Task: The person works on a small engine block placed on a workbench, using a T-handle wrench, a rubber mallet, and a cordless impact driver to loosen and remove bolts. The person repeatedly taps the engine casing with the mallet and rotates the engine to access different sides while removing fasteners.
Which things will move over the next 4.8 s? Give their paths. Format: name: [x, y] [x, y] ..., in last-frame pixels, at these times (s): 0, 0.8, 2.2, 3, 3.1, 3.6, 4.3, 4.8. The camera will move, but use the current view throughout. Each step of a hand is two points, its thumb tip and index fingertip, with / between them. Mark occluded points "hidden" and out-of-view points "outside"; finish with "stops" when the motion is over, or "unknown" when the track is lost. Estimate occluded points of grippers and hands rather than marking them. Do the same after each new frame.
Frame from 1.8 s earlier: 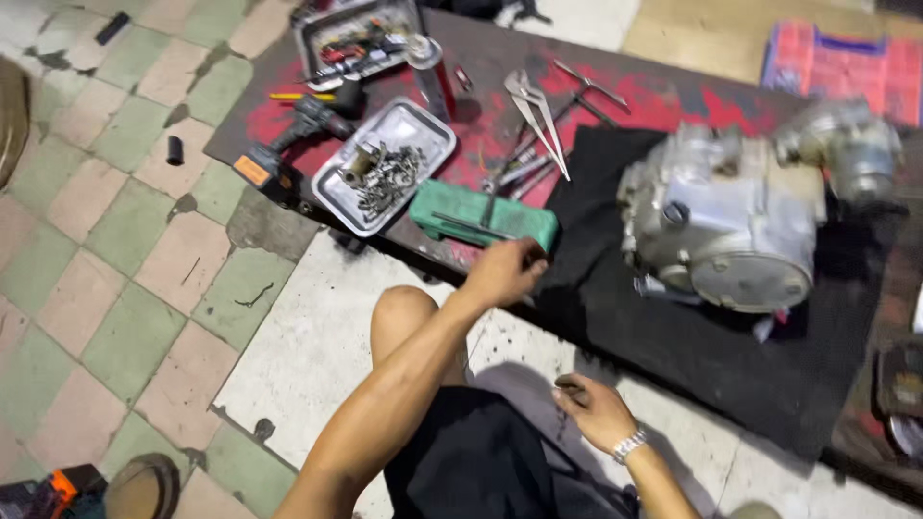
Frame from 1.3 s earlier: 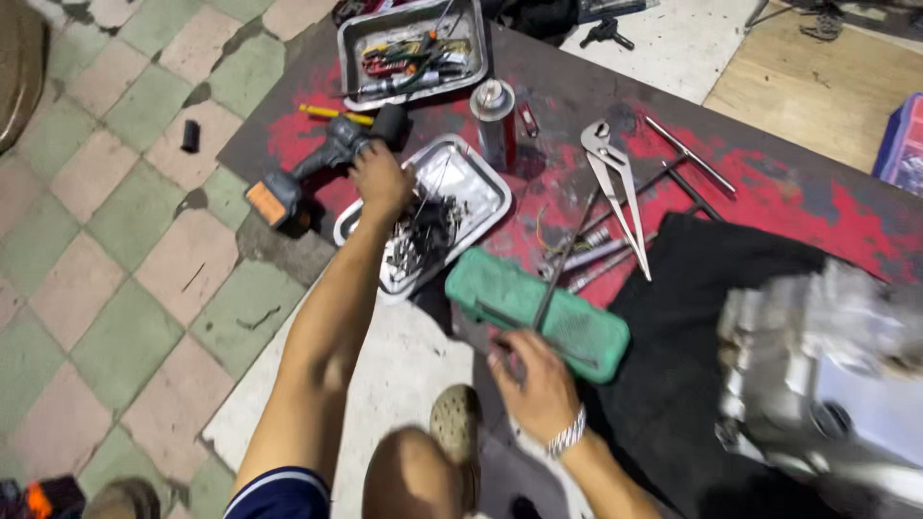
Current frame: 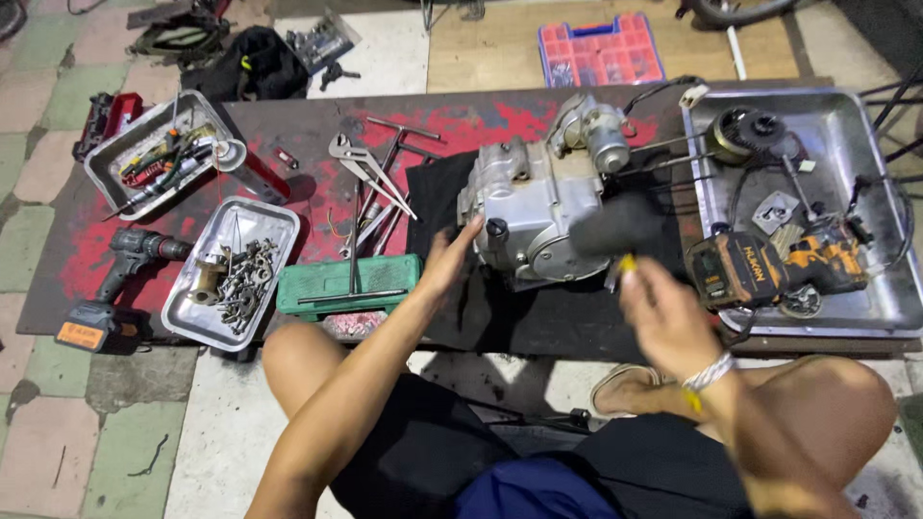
rubber mallet with yellow handle: [629, 262] [645, 209] [535, 205] [641, 115] [662, 120] [632, 236] [642, 239] [639, 257]
silver engine block: [541, 202] [551, 212] [556, 213] [551, 215] stops
left hand: [479, 224]/[480, 235] [497, 224]/[500, 244] [473, 232]/[485, 248] [472, 231]/[474, 252] [480, 227]/[471, 256] [488, 227]/[483, 259] [489, 231]/[484, 265] [489, 230]/[495, 265]
right hand: [629, 281]/[625, 292] [652, 234]/[646, 229] [557, 222]/[562, 222] [659, 142]/[663, 151] [682, 148]/[683, 159] [660, 266]/[662, 268] [671, 273]/[682, 266] [670, 295]/[672, 290]

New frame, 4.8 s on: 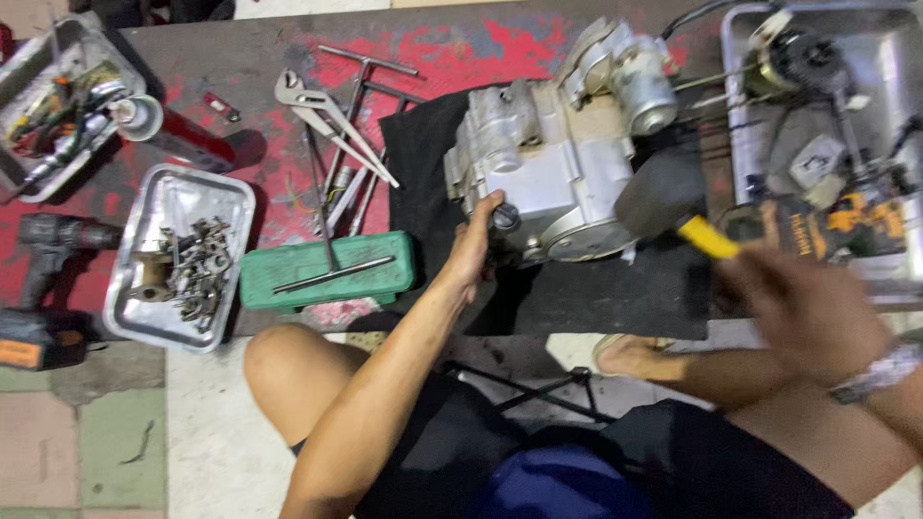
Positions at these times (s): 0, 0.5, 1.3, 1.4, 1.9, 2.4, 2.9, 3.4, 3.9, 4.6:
rubber mallet with yellow handle: [692, 228] [801, 170] [830, 235] [690, 285] [642, 289] [446, 296] [371, 275] [468, 263] [419, 276] [465, 320]
silver engine block: [555, 159] [557, 166] [559, 174] [557, 175] [562, 173] [562, 173] [555, 165] [553, 167] [548, 173] [535, 231]
left hand: [494, 194]/[499, 225] [493, 200]/[511, 234] [498, 208]/[511, 237] [500, 208]/[511, 236] [495, 262]/[448, 246] [426, 298]/[438, 305] [364, 279]/[380, 268] [439, 270]/[454, 267] [403, 285]/[418, 277] [452, 328]/[464, 327]
right hand: [728, 275]/[729, 265] [808, 224]/[792, 226] [785, 292]/[766, 306] [722, 315]/[726, 320] [629, 344]/[637, 320] [544, 285]/[567, 247] [535, 249]/[577, 197] [539, 252]/[594, 195] [544, 250]/[593, 194] [561, 338]/[592, 300]

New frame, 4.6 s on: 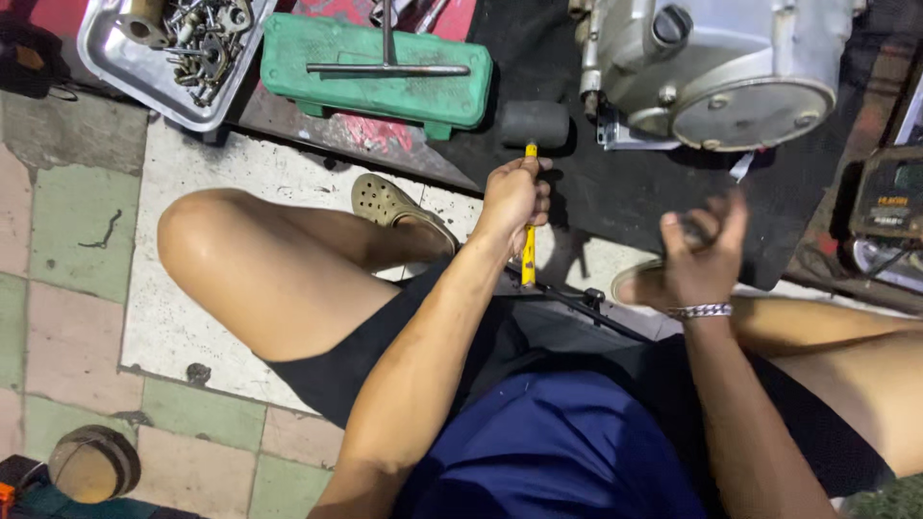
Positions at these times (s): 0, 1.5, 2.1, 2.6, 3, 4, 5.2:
rubber mallet with yellow handle: [532, 161] [774, 165] stops
silver engine block: [714, 58] outside outside outside outside outside outside
left hand: [534, 157]/[549, 163] outside/[642, 51] outside/[696, 8] outside outside outside outside
right hand: [666, 218]/[732, 186] outside/[853, 91] outside outside outside outside outside

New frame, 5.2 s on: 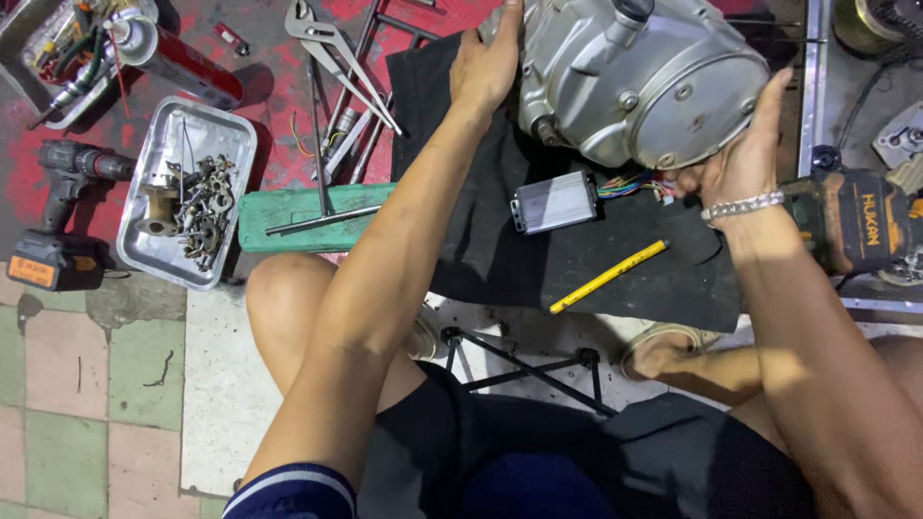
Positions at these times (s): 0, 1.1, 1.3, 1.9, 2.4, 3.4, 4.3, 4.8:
silver engine block: [635, 69] [618, 80] [616, 76] [604, 95] [714, 75] stops
steel T-handle wrench: [319, 161] [319, 161] [319, 161] [319, 161] [346, 170] [631, 385] [669, 392] [683, 324]
left hand: [517, 0]/[475, 24] [475, 89]/[478, 99] [474, 88]/[473, 96] [474, 99]/[461, 107] [355, 169]/[342, 162] [607, 403]/[597, 416] [635, 361]/[624, 377] [749, 386]/[721, 373]
right hand: [797, 85]/[688, 111] [755, 124]/[683, 161] [751, 124]/[683, 159] [732, 137]/[674, 157] [652, 283]/[691, 240] [607, 459]/[584, 424] [646, 421]/[611, 395] [645, 297]/[633, 308]

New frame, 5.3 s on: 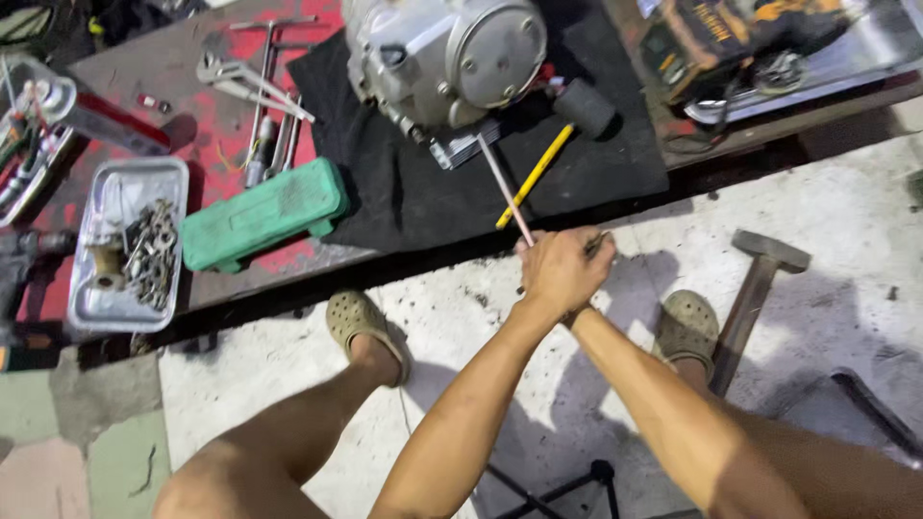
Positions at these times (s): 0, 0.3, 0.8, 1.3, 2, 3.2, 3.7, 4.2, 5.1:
steel T-handle wrench: [519, 221] [519, 197] [536, 201] [541, 183] [538, 199] [534, 198] [510, 222] [544, 220] [360, 248]
left hand: [609, 242]/[601, 250] [528, 230]/[534, 250] [456, 196]/[453, 198] [532, 201]/[532, 204] [554, 269]/[544, 257] [541, 293]/[529, 280] [546, 314]/[532, 302] [464, 155]/[423, 137] [381, 256]/[382, 268]
right hand: [519, 247]/[524, 246] [538, 230]/[541, 224] [541, 228]/[553, 234] [557, 225]/[553, 205] [562, 209]/[532, 202] [545, 217]/[527, 219] [534, 248]/[523, 248] [570, 249]/[557, 250] [395, 288]/[384, 282]

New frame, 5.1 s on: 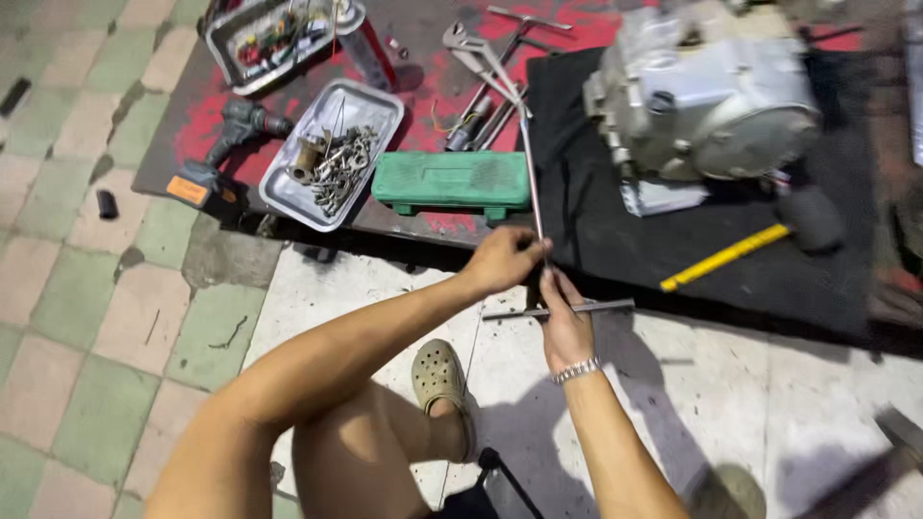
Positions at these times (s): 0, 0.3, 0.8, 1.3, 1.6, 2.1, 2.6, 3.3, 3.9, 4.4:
steel T-handle wrench: [538, 223] [440, 160] [446, 90] stops
small dark socket bit: hidden hidden hidden hidden hidden outside [299, 20] outside outside outside
left hand: [552, 242]/[541, 251] [446, 172]/[438, 177] [265, 130]/[272, 134] outside [273, 4]/outside outside outside/[334, 25] outside outside outside
right hand: [548, 277]/[538, 265] [453, 215]/[450, 218] [375, 148]/[367, 169] outside/[163, 9] outside/[169, 8] [129, 28]/[153, 44] [266, 18]/[291, 36] outside outside outside

